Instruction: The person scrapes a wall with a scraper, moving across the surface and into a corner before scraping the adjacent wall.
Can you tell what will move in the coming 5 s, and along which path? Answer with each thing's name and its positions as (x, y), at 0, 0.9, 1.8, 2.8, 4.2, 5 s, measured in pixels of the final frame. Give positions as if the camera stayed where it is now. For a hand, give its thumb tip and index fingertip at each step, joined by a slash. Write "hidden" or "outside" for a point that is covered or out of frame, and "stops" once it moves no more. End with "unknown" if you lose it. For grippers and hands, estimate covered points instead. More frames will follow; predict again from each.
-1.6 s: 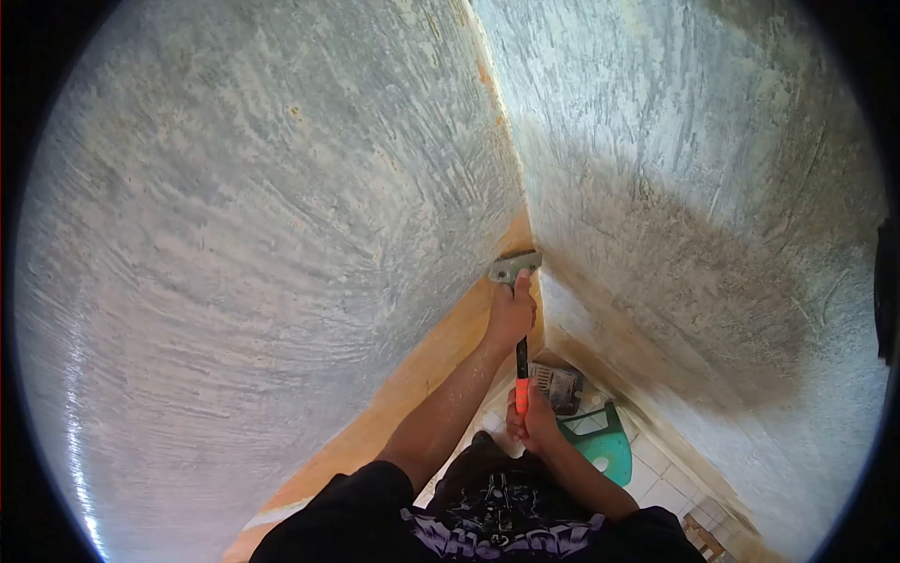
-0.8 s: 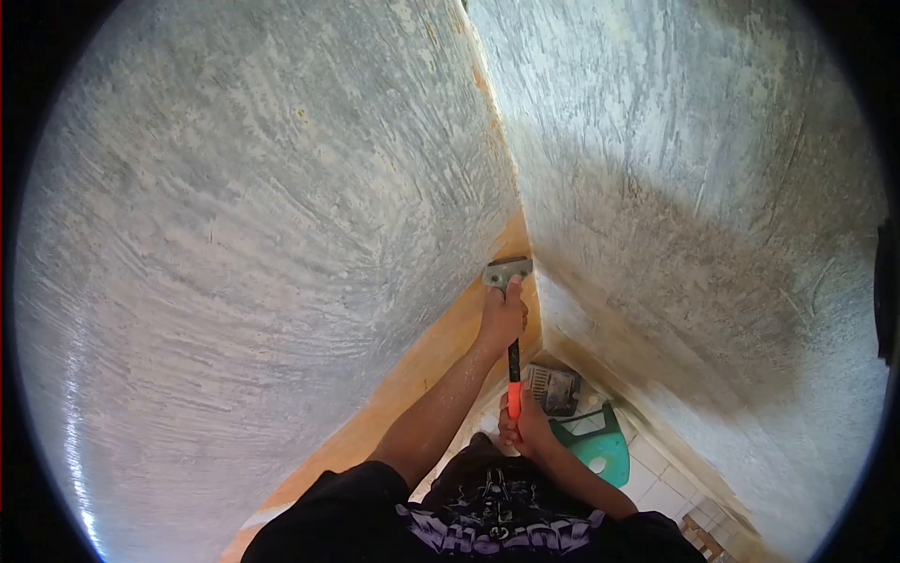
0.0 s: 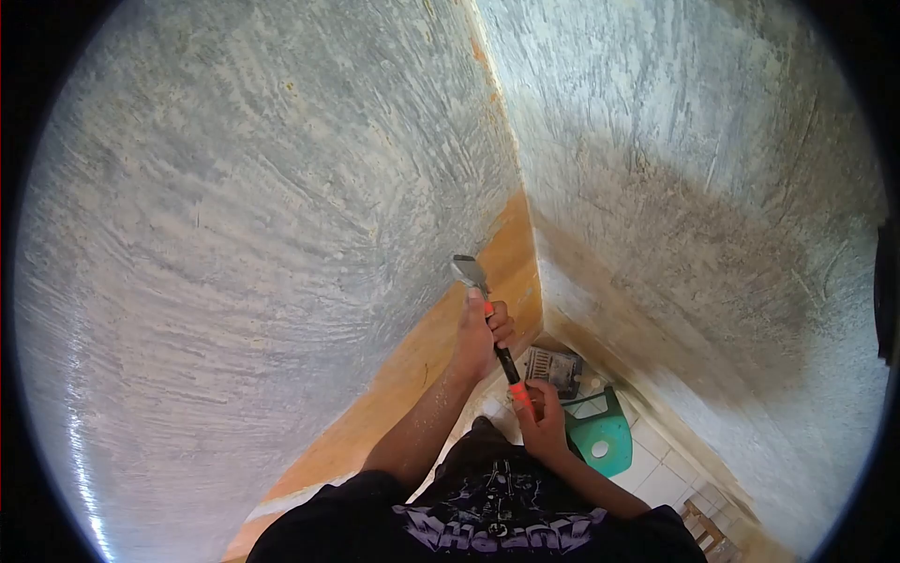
metal wall scraper with black and orange handle: (498, 341) (505, 320) (503, 324) (510, 318) stops
left hand: (469, 287)/(496, 302) (485, 262)/(508, 280) (487, 264)/(504, 280) (495, 258)/(511, 275) (486, 266)/(508, 279) (496, 256)/(509, 276)
right hand: (521, 400)/(529, 383) (521, 375)/(517, 360) (515, 380)/(508, 363) (527, 371)/(513, 357) (528, 375)/(518, 362) (531, 370)/(521, 357)

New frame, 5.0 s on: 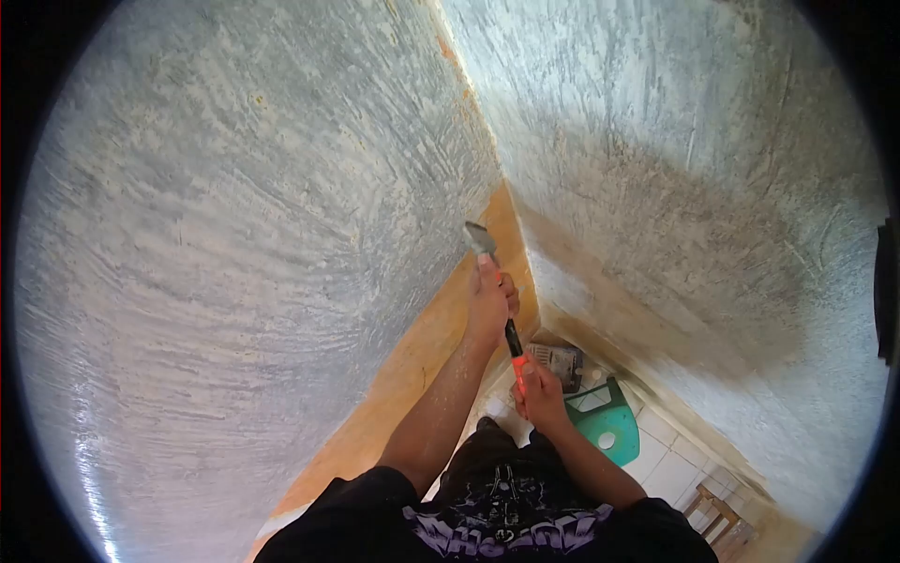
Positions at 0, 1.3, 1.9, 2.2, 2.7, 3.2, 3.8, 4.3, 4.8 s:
metal wall scraper with black and orange handle: (506, 315) (492, 367) (442, 474) (420, 519) (429, 431) (426, 400) (423, 406) (401, 421) (379, 443)
left hand: (482, 254)/(498, 273) (453, 318)/(476, 328) (381, 475)/(409, 471) (368, 514)/(389, 513) (370, 431)/(397, 430) (364, 408)/(396, 402) (364, 416)/(394, 411) (347, 431)/(373, 423) (330, 452)/(355, 442)
right hand: (527, 365)/(516, 353) (511, 415)/(514, 393) (499, 484)/(500, 482) (471, 522)/(474, 526) (487, 428)/(496, 439) (484, 391)/(499, 398) (478, 401)/(499, 402) (452, 414)/(469, 410) (427, 441)/(443, 434)

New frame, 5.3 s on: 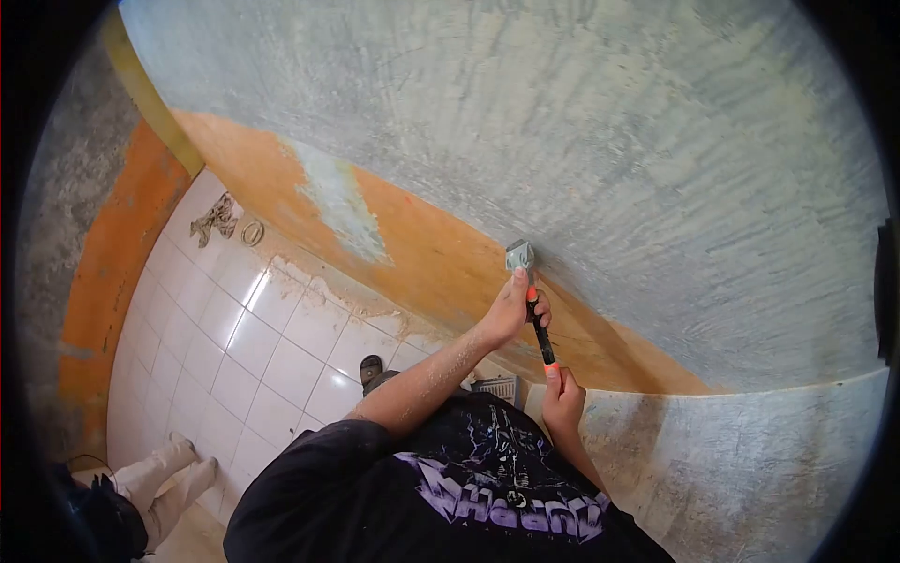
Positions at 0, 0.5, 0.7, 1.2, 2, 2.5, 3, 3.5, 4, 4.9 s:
metal wall scraper with black and orange handle: (537, 321) (490, 291) (453, 265) (402, 240) (406, 238) (366, 218) (325, 199) (271, 168) (246, 160) (252, 161)
left hand: (518, 265)/(533, 292) (466, 232)/(487, 261) (419, 205)/(450, 230) (372, 181)/(396, 208) (381, 181)/(399, 207) (343, 163)/(361, 189) (309, 150)/(325, 172) (255, 128)/(273, 145) (234, 125)/(248, 140) (238, 126)/(253, 141)
right hand: (551, 370)/(550, 378) (507, 343)/(509, 354) (475, 318)/(482, 334) (424, 300)/(428, 314) (433, 307)/(439, 320) (386, 286)/(397, 290) (337, 257)/(346, 267) (279, 214)/(289, 219) (251, 198)/(261, 202) (263, 196)/(262, 209)

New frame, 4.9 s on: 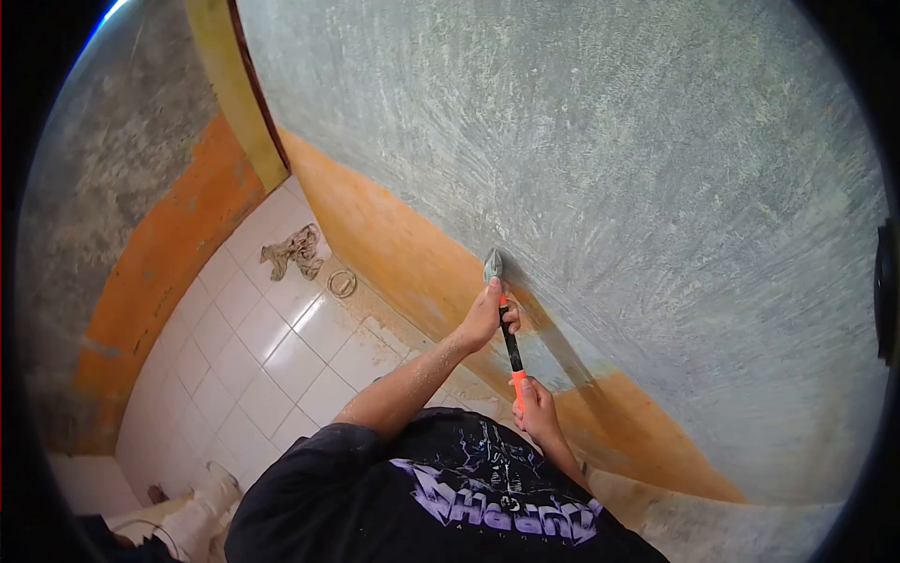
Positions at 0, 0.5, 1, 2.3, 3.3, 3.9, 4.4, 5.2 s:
metal wall scraper with black and orange handle: (508, 329) (481, 323) (487, 327) (409, 259) (367, 224) (331, 200) (322, 195) (307, 182)
left hand: (493, 275)/(507, 299) (474, 268)/(484, 293) (483, 272)/(488, 299) (396, 204)/(409, 232) (353, 174)/(368, 197) (323, 156)/(333, 176) (313, 152)/(325, 171) (298, 143)/(308, 160)
right hand: (524, 380)/(511, 386) (494, 375)/(480, 377) (494, 381)/(480, 384) (422, 309)/(413, 317) (378, 268)/(373, 282) (338, 236)/(338, 248) (326, 224)/(327, 238) (312, 216)/(315, 229)

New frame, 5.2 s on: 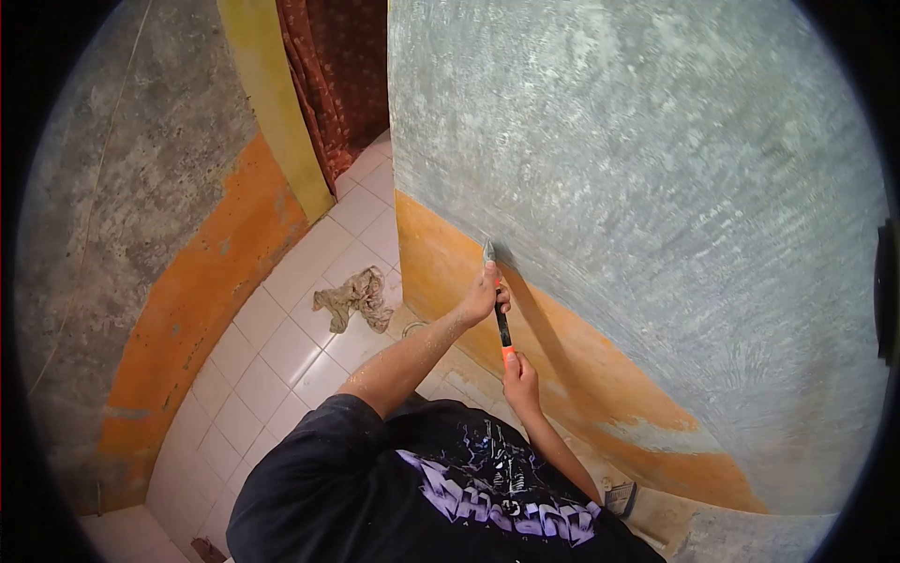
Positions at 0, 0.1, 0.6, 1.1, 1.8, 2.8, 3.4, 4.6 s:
metal wall scraper with black and orange handle: (499, 311) (493, 306) (458, 281) (430, 258) (408, 253) (503, 320) (490, 309) (460, 291)
left hand: (488, 257)/(498, 280) (480, 252)/(490, 275) (447, 230)/(458, 253) (414, 205)/(427, 227) (398, 203)/(409, 226) (499, 270)/(507, 289) (487, 259)/(493, 281) (460, 240)/(465, 265)
right hand: (510, 354)/(505, 364) (503, 350)/(497, 360) (469, 324)/(463, 334) (444, 300)/(441, 310) (421, 298)/(416, 306) (505, 367)/(502, 376) (493, 358)/(495, 361) (460, 339)/(463, 341)

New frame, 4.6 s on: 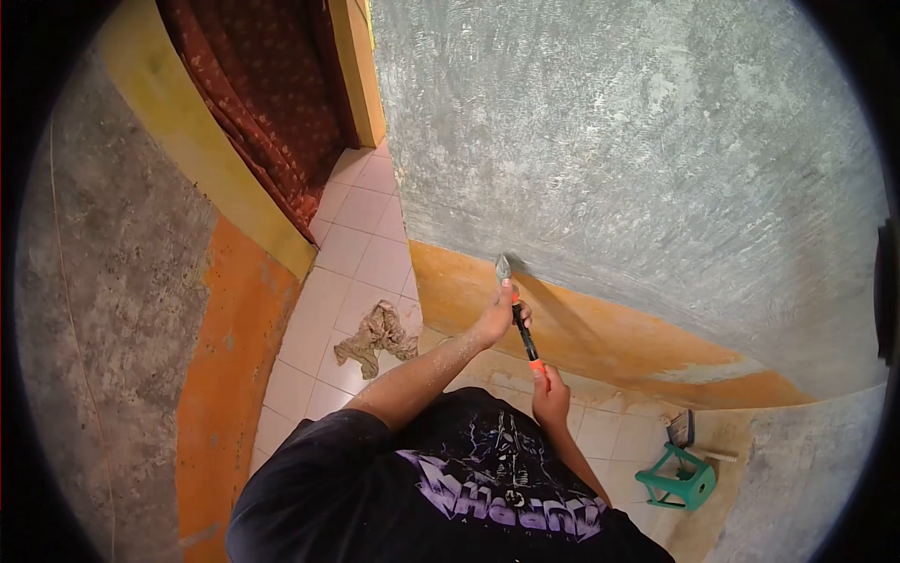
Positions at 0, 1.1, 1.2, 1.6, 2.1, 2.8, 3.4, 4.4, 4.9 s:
metal wall scraper with black and orange handle: (522, 327) (464, 309) (469, 314) (506, 350) (612, 437) (696, 424) (746, 438) (790, 420) (791, 413)
left hand: (507, 278)/(517, 300) (446, 258)/(459, 281) (454, 264)/(465, 286) (500, 301)/(506, 324) (626, 398)/(623, 414) (717, 397)/(713, 413) (767, 417)/(760, 428) (804, 404)/(798, 413) (805, 399)/(799, 407)
right hand: (537, 371)/(538, 370) (479, 356)/(485, 355) (481, 362)/(487, 360) (510, 398)/(514, 393) (595, 473)/(597, 469) (673, 458)/(667, 456) (726, 459)/(719, 459) (778, 436)/(774, 431) (780, 428)/(776, 422)

